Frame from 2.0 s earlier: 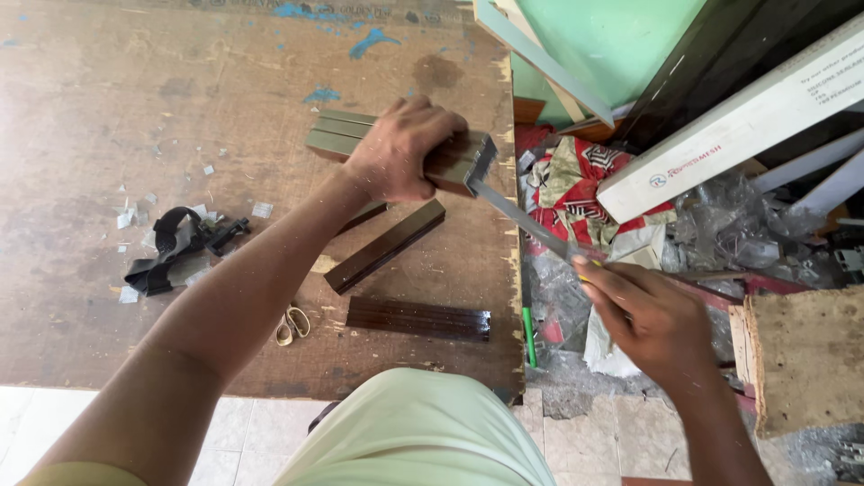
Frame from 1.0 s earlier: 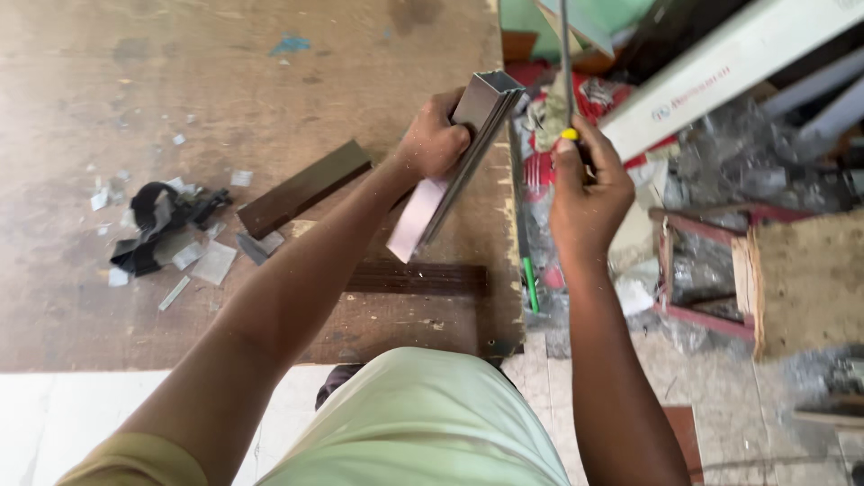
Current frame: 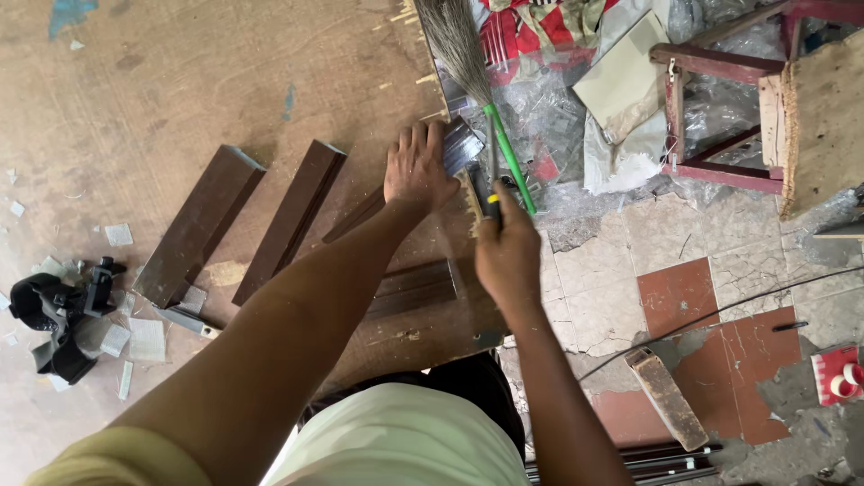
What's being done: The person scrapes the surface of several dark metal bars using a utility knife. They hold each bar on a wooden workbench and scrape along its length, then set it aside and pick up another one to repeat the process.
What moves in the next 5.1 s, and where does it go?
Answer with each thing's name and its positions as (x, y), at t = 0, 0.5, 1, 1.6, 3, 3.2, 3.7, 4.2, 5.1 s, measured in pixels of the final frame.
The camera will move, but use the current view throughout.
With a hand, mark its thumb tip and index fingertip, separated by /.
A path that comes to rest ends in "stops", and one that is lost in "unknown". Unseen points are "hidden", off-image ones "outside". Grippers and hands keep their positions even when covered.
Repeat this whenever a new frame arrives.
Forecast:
metal file with yellow and black handle: (491, 173) (478, 159) (484, 161) (489, 171) (466, 175) (466, 174) (465, 169) (461, 159) (466, 166)
dark brown grooved metal bar: (405, 186) (400, 185) (404, 189) (403, 189) (379, 188) stops
left hand: (451, 177)/(439, 122) (453, 186)/(437, 130) (452, 190)/(436, 132) (448, 190)/(434, 132) (409, 150)/(414, 148) stops
right hand: (490, 221)/(498, 186) (480, 189)/(486, 159) (486, 190)/(488, 160) (490, 207)/(493, 177) (470, 213)/(473, 182) (470, 211)/(473, 182) (468, 206)/(469, 178) (463, 190)/(465, 163) (472, 196)/(473, 170)

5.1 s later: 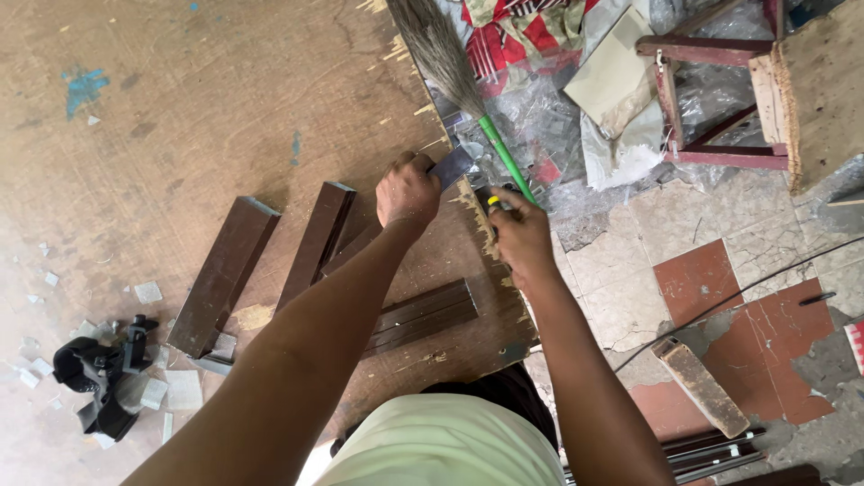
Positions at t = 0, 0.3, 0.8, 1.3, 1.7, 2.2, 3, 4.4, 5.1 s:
metal file with yellow and black handle: (486, 186) (482, 187) (489, 180) (493, 187) (493, 166) (495, 172) (486, 172) (485, 179) (568, 234)
left hand: (427, 174)/(432, 169) (428, 175)/(432, 169) (428, 175)/(432, 170) (427, 177)/(431, 171) (448, 164)/(447, 154) (455, 188)/(448, 146) (445, 184)/(439, 148) (440, 183)/(435, 156) (426, 162)/(427, 147)
right hand: (494, 216)/(493, 189) (488, 214)/(488, 190) (495, 211)/(494, 184) (499, 215)/(495, 186) (499, 190)/(496, 165) (501, 204)/(501, 174) (494, 195)/(490, 171) (495, 200)/(490, 182) (570, 260)/(569, 232)

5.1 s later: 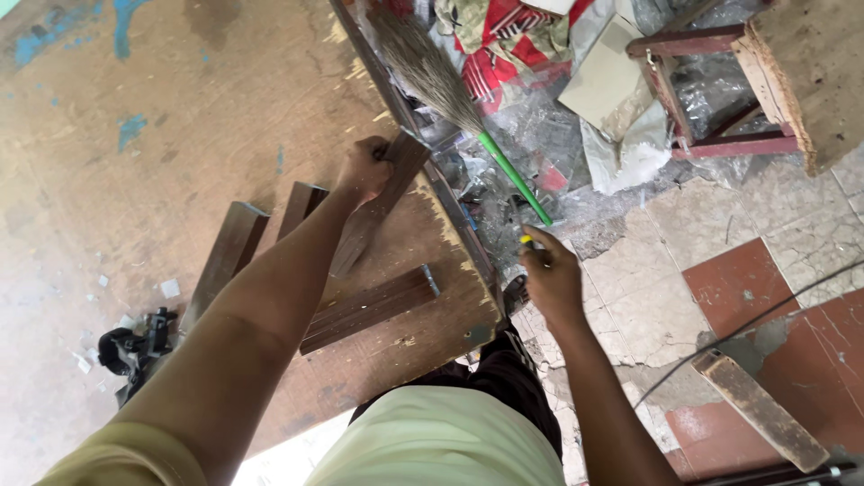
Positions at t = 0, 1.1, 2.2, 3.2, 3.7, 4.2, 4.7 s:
metal file with yellow and black handle: (521, 229) (503, 183) (499, 168) (579, 221) (455, 210) (527, 216) (509, 190)
dark brown grooved metal bar: (378, 203) (395, 172) (401, 171) (366, 226) stops
dark brown grooved metal bar: (367, 309) (367, 309) (367, 309) (405, 249) (412, 238) (396, 180) (380, 178)
left hand: (387, 164)/(390, 150) (441, 183)/(435, 155) (437, 191)/(431, 160) (421, 251)/(426, 214) (397, 213)/(422, 195) (376, 155)/(417, 168) (351, 154)/(378, 153)
right hand: (522, 254)/(524, 228) (505, 220)/(509, 192) (508, 191)/(505, 169) (573, 265)/(586, 237) (474, 269)/(472, 226) (525, 258)/(535, 226) (474, 253)/(511, 217)

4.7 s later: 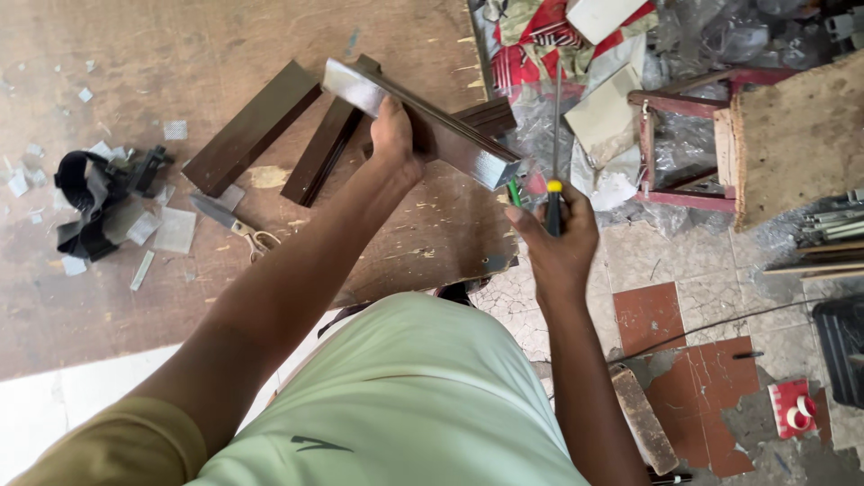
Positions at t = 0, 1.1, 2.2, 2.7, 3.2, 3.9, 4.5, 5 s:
metal file with yellow and black handle: (556, 155) (590, 156) (524, 124) (511, 174) (531, 167) (557, 94) (621, 216) (621, 240)
dark brown grooved metal bar: (421, 124) (473, 191) (481, 194) (486, 179) (489, 172) (494, 178) (439, 203) (426, 230)
left hand: (390, 98)/(413, 105) (482, 158)/(476, 135) (495, 160)/(484, 139) (490, 150)/(483, 128) (497, 149)/(490, 121) (500, 159)/(493, 110) (469, 203)/(476, 177) (469, 241)/(487, 210)
right hand: (511, 210)/(548, 184) (570, 210)/(595, 183) (513, 195)/(529, 139) (512, 221)/(516, 187) (533, 211)/(536, 178) (533, 183)/(554, 127) (604, 256)/(623, 231) (604, 276)/(629, 255)

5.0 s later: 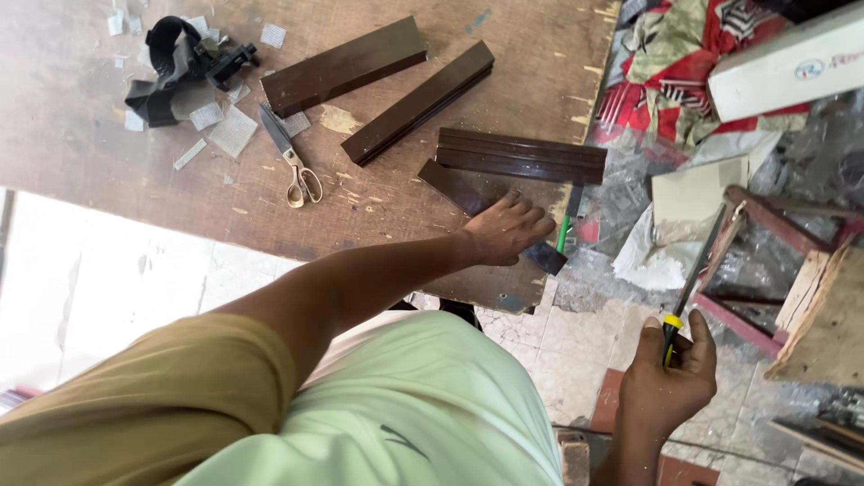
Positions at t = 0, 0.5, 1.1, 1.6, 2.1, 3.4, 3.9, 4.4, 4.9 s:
metal file with yellow and black handle: (686, 294) (640, 274) (628, 250) (593, 204) (622, 216) (507, 260) (524, 85) (387, 111) (582, 159)
dark brown grooved metal bar: (521, 157) (521, 157) (521, 157) (521, 157) (521, 157) (521, 157) (561, 96) outside outside
dark brown grooved metal bar: (491, 216) (502, 260) (502, 260) (502, 260) (502, 260) (473, 259) (501, 109) (428, 23) (428, 23)
dark brown grooved metal bar: (417, 103) (430, 124) (496, 59) (463, 113) (387, 191) (375, 190) (375, 190) (404, 143) (410, 60)
wide dark brown metal bar: (343, 66) (343, 66) (343, 66) (343, 66) (343, 66) (341, 65) (319, 94) (251, 84) (387, 134)
left hand: (517, 242)/(547, 218) (422, 150)/(419, 111) (469, 76)/(476, 73) (423, 156)/(418, 125) (365, 202)/(361, 190) (343, 53)/(361, 66) (319, 83)/(316, 95) (260, 80)/(263, 87) (392, 141)/(384, 154)
right hand: (653, 324)/(688, 312) (612, 309)/(617, 301) (599, 274)/(602, 270) (581, 263)/(602, 228) (607, 264)/(632, 229) (496, 297)/(526, 266) (514, 135)/(544, 107) (369, 176)/(416, 137) (517, 167)/(531, 180)

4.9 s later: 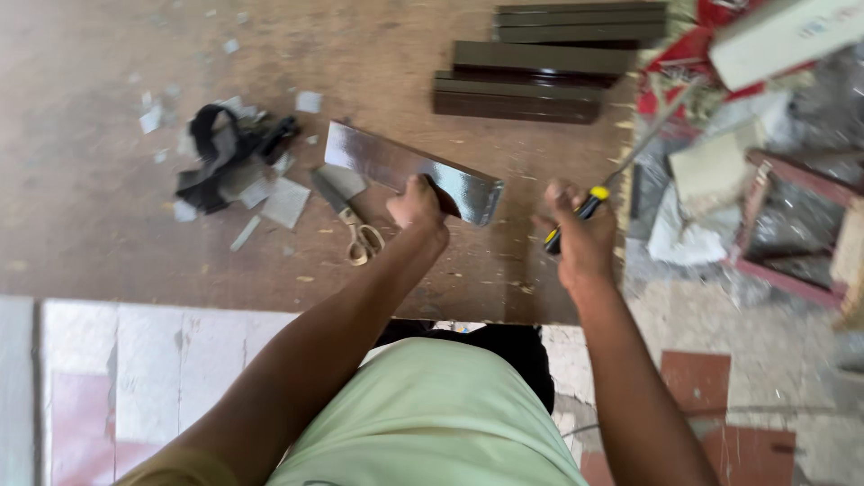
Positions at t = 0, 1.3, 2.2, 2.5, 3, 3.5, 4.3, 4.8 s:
metal file with yellow and black handle: (621, 169) (613, 247) (558, 211) (569, 212) (595, 195) (605, 185) (618, 204) (605, 217)
wide dark brown metal bar: (413, 173) (515, 221) (509, 209) (510, 205) (513, 207) (510, 208) (501, 210) (508, 209)
left hand: (419, 178)/(413, 189) (535, 218)/(551, 184) (533, 220)/(529, 177) (530, 215)/(538, 174) (523, 210)/(533, 184) (523, 209)/(531, 187) (513, 208)/(528, 179) (508, 217)/(528, 183)
right hand: (552, 190)/(568, 197) (591, 295)/(609, 258) (530, 256)/(553, 225) (539, 253)/(563, 221) (579, 228)/(590, 205) (604, 213)/(608, 191) (621, 231)/(618, 205) (613, 242)/(608, 220)

